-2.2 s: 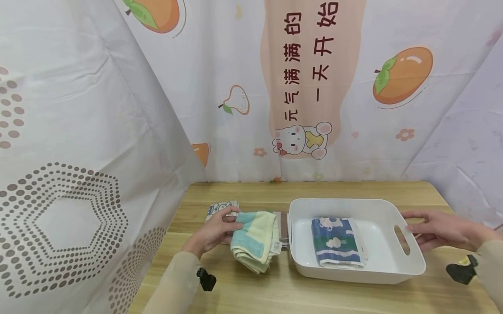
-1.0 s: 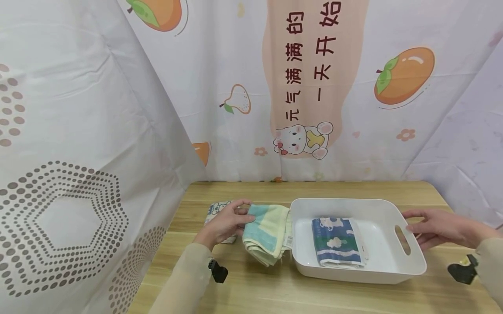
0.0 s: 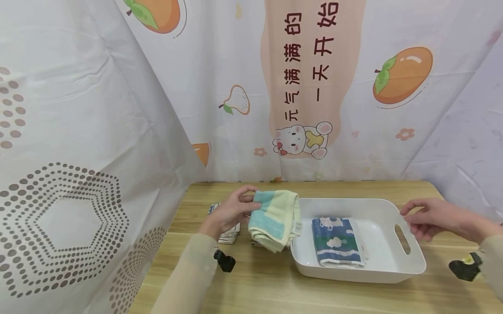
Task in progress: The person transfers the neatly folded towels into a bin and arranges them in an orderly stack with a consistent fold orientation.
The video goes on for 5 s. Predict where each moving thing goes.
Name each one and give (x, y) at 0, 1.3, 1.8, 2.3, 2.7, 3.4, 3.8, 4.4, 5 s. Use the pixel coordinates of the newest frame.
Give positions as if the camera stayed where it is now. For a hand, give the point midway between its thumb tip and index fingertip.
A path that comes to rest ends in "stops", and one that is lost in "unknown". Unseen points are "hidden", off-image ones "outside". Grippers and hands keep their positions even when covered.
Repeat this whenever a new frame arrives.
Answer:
teal and pale yellow folded towel: (274, 219) (294, 219) (302, 226) (310, 230) (312, 230) (310, 223) (311, 220) (312, 218) (314, 217)
left hand: (260, 200) (279, 199) (287, 204) (295, 208) (299, 209) (297, 201) (296, 199) (296, 199) (300, 200)
right hand: (405, 221) (344, 212) (328, 197) (313, 199) (310, 208) (315, 212) (319, 211) (320, 206) (320, 200)

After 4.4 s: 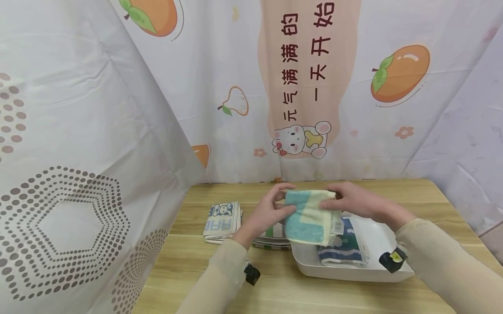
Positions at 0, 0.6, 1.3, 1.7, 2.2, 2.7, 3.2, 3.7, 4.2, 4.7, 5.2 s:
teal and pale yellow folded towel: (312, 217) (314, 216) (315, 214) (313, 212) (310, 208) (309, 207) (315, 208) (324, 213) (333, 222) (339, 226) (340, 230)
left hand: (295, 198) (299, 200) (303, 207) (301, 204) (297, 199) (296, 198) (302, 199) (315, 204) (326, 217) (332, 223) (332, 227)
right hand: (319, 205) (320, 199) (321, 191) (323, 185) (323, 193) (321, 198) (322, 199) (332, 203) (340, 211) (343, 216) (343, 220)

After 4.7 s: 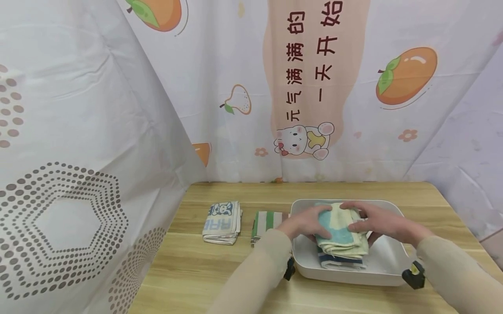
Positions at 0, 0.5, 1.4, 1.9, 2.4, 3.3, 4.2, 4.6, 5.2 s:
left hand: (333, 225) (334, 229) (333, 233) (331, 234) (330, 235) (328, 235) (328, 230) (321, 219) (301, 207)
right hand: (345, 218) (345, 223) (345, 229) (347, 232) (348, 234) (351, 234) (363, 224) (375, 217) (395, 209)

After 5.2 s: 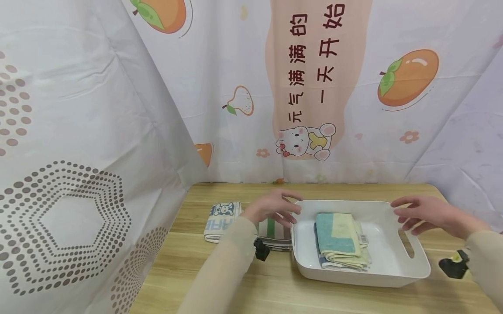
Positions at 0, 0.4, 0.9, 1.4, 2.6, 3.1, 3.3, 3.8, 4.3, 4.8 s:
left hand: (302, 208) (282, 202) (265, 205) (259, 211) (259, 220) (262, 220) (262, 219) (265, 219) (267, 220) (265, 214)
right hand: (397, 211) (410, 212) (407, 220) (401, 221) (406, 221) (407, 221) (407, 221) (405, 221) stops

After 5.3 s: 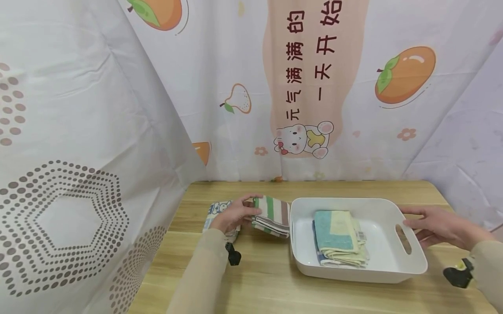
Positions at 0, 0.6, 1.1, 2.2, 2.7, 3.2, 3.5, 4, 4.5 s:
green, white and brown striped towel: (271, 215) (271, 203) (270, 193) (278, 188) (283, 191) (288, 192) (291, 193) (299, 196) (308, 198)
left hand: (261, 205) (259, 193) (257, 184) (262, 180) (268, 182) (273, 183) (276, 184) (284, 187) (293, 188)
right hand: (397, 217) (398, 217) (400, 218) (401, 218) (398, 217) (404, 216) (405, 215) (403, 203) (383, 199)

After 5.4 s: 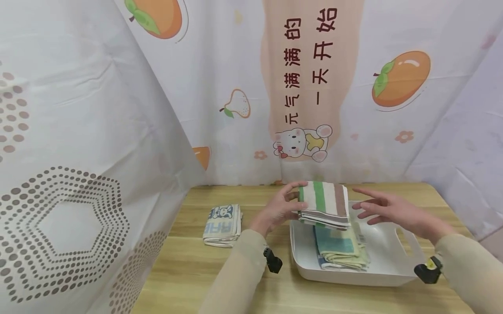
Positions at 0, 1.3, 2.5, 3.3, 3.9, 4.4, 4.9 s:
green, white and brown striped towel: (324, 204) (333, 201) (341, 217) (344, 225) (344, 229) stops
left hand: (306, 195) (315, 195) (328, 216) (331, 226) (332, 230) stops
right hand: (359, 198) (351, 196) (354, 210) (355, 220) (355, 226) (354, 230) (355, 232)

